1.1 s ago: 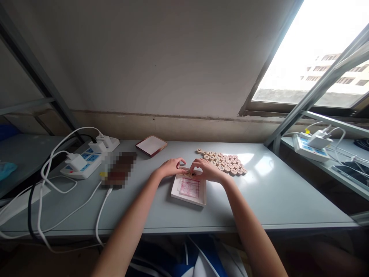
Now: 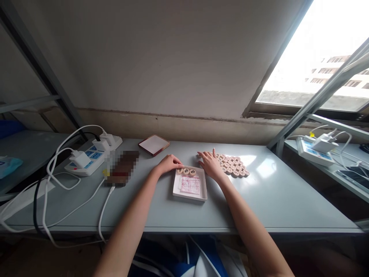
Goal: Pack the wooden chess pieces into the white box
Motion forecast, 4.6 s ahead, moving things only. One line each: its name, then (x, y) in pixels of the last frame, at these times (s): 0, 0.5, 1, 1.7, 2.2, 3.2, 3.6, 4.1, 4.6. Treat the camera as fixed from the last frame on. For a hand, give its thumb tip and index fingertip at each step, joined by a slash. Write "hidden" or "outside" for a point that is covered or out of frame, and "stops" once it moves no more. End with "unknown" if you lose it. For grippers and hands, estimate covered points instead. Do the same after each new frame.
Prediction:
round wooden chess piece: hidden (202, 161) (196, 168) stops
round wooden chess piece: hidden hidden hidden hidden hidden (211, 163) (197, 165) (183, 171) hidden
right hand: (201, 160)/(197, 154) (200, 160)/(198, 158) (196, 170)/(194, 169) (213, 172)/(211, 167) (200, 168)/(200, 165) (210, 163)/(211, 161) (195, 169)/(196, 166) (186, 174)/(187, 174) (209, 162)/(207, 156)

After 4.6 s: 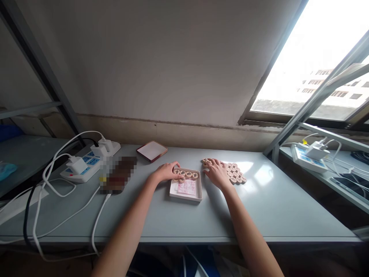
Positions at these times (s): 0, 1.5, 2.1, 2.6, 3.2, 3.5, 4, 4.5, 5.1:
round wooden chess piece: hidden (204, 169) (214, 172) (195, 178) stops
left hand: (183, 178)/(179, 169) (181, 172)/(179, 169) (179, 169)/(177, 170) stops
right hand: (206, 168)/(204, 162) (202, 169)/(202, 171) (211, 177)/(211, 175) (192, 183)/(193, 179) (193, 181)/(195, 180) (191, 179)/(192, 181) (192, 180)/(193, 178) (193, 174)/(193, 175) (194, 174)/(193, 174)

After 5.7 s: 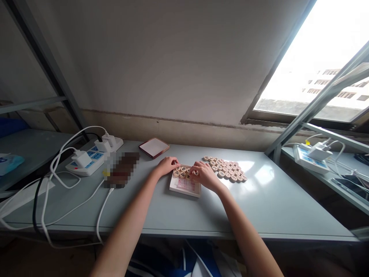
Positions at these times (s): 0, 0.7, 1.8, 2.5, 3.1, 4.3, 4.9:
round wooden chess piece: hidden hidden (194, 168) (178, 175) stops
right hand: (191, 173)/(191, 175) (191, 174)/(188, 169) (191, 167)/(192, 168) (179, 178)/(179, 180) (207, 161)/(211, 156) (190, 176)/(189, 172) (186, 178)/(187, 175)

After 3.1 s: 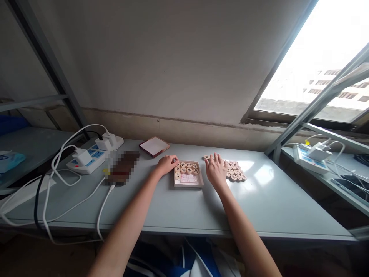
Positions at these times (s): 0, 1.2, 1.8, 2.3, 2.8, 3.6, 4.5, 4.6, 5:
round wooden chess piece: hidden (190, 171) (185, 175) stops
right hand: (207, 161)/(211, 156) (190, 175)/(189, 171) (186, 177)/(187, 174) (195, 168)/(195, 168) (204, 165)/(204, 158) (194, 174)/(193, 172) (196, 169)/(195, 170) (201, 164)/(200, 161) (206, 165)/(206, 161)

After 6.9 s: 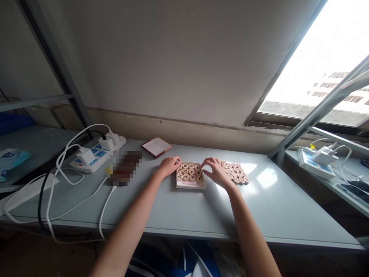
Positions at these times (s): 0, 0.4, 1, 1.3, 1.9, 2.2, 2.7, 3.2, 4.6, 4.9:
round wooden chess piece: hidden hidden (212, 167) (187, 175) (182, 181) stops
round wooden chess piece: hidden hidden hidden hidden hidden hidden hidden (214, 173) (189, 181) (186, 182)
right hand: (205, 170)/(202, 168) (221, 167)/(224, 167) (210, 166)/(212, 166) (189, 180)/(186, 176) (185, 182)/(184, 181) (184, 182)/(185, 185) (217, 168)/(222, 171) (215, 173)/(216, 172) (191, 182)/(192, 185) (201, 168)/(201, 165)

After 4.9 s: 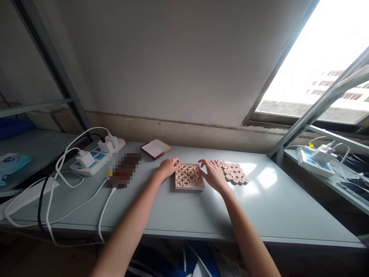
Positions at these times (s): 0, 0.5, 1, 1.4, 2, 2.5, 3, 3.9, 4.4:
round wooden chess piece: hidden hidden (209, 172) (196, 173) (192, 182) stops
round wooden chess piece: hidden hidden hidden hidden hidden hidden hidden (212, 171) (199, 179)
right hand: (199, 169)/(199, 165) (214, 171)/(213, 166) (208, 171)/(208, 171) (198, 174)/(197, 172) (194, 186)/(192, 181) (194, 182)/(197, 183) (200, 170)/(200, 173) (211, 171)/(209, 170) (200, 181)/(198, 179)

